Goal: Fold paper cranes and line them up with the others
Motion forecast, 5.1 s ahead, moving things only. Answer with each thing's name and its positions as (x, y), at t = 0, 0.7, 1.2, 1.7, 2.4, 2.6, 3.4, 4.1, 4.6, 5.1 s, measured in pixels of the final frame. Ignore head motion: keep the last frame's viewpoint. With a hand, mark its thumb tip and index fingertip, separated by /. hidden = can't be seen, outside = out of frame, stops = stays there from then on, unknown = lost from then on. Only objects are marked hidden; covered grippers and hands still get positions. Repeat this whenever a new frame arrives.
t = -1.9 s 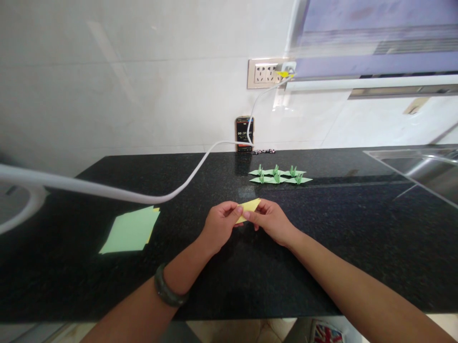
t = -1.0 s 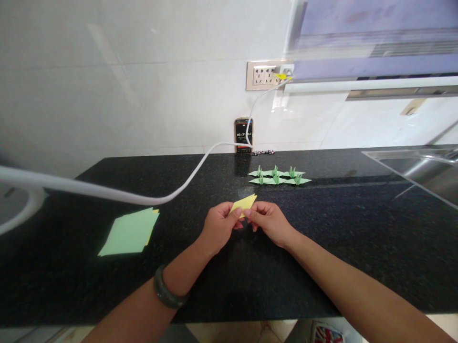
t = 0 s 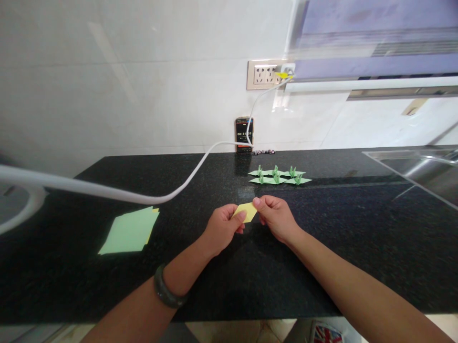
folded yellow origami paper: (247, 212) (244, 204) (240, 210) (240, 211) (239, 212) (239, 211) (236, 209) (240, 213) (239, 216) (239, 216)
left hand: (247, 212)/(246, 221) (249, 214)/(248, 205) (247, 212)/(247, 210) (245, 213)/(246, 212) (244, 213)/(245, 214) (244, 213)/(245, 213) (244, 207)/(246, 209) (243, 208)/(245, 211) (242, 208)/(244, 210) (243, 209)/(243, 214)
right hand: (255, 200)/(261, 215) (250, 207)/(251, 209) (251, 210)/(247, 207) (252, 211)/(248, 212) (251, 212)/(249, 214) (250, 215)/(248, 217) (249, 219)/(242, 216) (248, 211)/(245, 214) (246, 213)/(247, 218) (247, 214)/(250, 221)

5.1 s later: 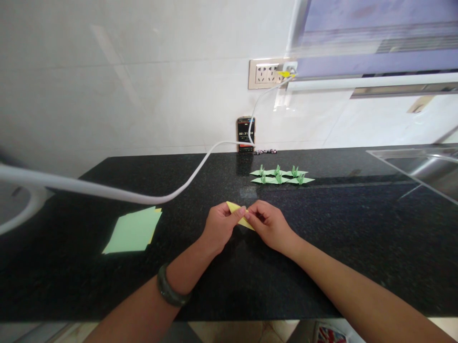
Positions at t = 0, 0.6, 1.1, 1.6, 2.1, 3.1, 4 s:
folded yellow origami paper: (241, 216) (242, 213) (243, 212) (243, 217) (244, 203) (251, 204) (250, 204)

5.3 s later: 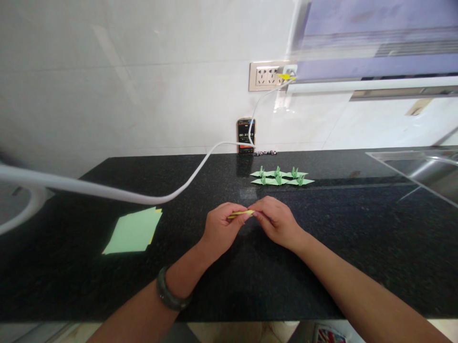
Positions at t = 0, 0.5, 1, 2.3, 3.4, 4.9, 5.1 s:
left hand: (247, 216)/(247, 213) (247, 216)/(248, 213) (246, 215)/(247, 216) (244, 212)/(247, 204) (243, 212)/(245, 215) (245, 207)/(243, 205) (245, 208)/(244, 206)

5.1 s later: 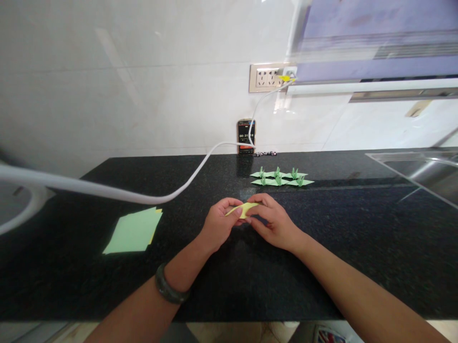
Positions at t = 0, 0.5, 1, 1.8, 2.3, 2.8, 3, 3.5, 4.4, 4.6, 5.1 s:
left hand: (244, 209)/(243, 206) (246, 211)/(245, 208) (246, 212)/(246, 208) (249, 216)/(246, 208) (249, 217)/(247, 210) (251, 221)/(248, 211) (250, 220)/(247, 210) stops
right hand: (252, 220)/(246, 216) (252, 221)/(246, 218) (253, 218)/(247, 217) (252, 218)/(248, 217) (252, 217)/(249, 218) (252, 216)/(250, 218) (252, 216)/(249, 217) (255, 214)/(251, 215) (251, 215)/(251, 211) (252, 211)/(252, 212) (254, 209)/(252, 211)

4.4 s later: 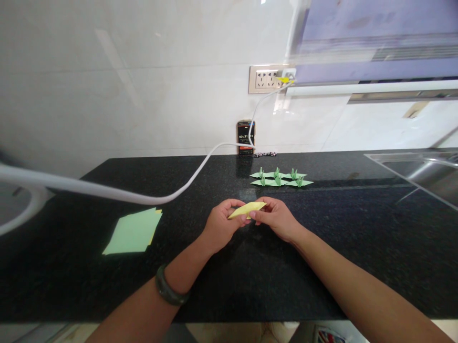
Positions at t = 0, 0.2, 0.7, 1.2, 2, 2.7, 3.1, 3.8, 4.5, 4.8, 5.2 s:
folded yellow origami paper: (247, 209) (248, 210) (248, 210) (248, 210) (247, 209) (248, 210) (251, 206) (243, 219) (248, 218) (248, 218) (251, 216)
left hand: (249, 217)/(246, 207) (249, 216)/(246, 207) (249, 217)/(247, 207) (251, 218)/(250, 222) (248, 214)/(249, 220) (248, 216)/(249, 222) (247, 215)/(247, 211) (243, 214)/(243, 217) (248, 216)/(251, 219) stops
right hand: (251, 215)/(251, 211) (252, 211)/(252, 213) (254, 210)/(252, 212) (253, 209)/(255, 212) (251, 211)/(251, 202) (249, 216)/(245, 215) (252, 210)/(250, 208) (247, 216)/(246, 219) (253, 216)/(247, 215) (257, 219)/(250, 221) (254, 218)/(249, 211)

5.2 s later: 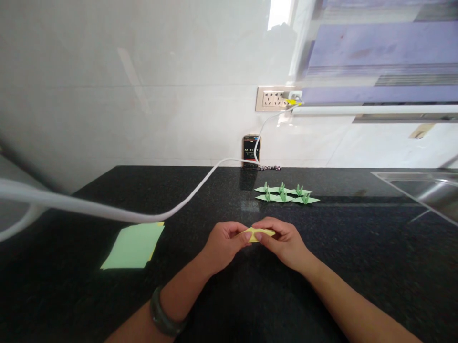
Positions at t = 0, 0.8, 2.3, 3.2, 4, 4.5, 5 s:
folded yellow origami paper: (255, 233) (256, 240) (254, 234) (248, 226) stops
left hand: (251, 234)/(253, 238) (253, 235)/(255, 241) (248, 232)/(249, 236) (248, 227)/(250, 227) (252, 233)/(252, 233) stops
right hand: (259, 237)/(254, 229) (261, 239)/(257, 242) (259, 230)/(258, 233) (258, 228)/(258, 230) (257, 230)/(256, 230) (257, 230)/(255, 231) (259, 229)/(256, 227)

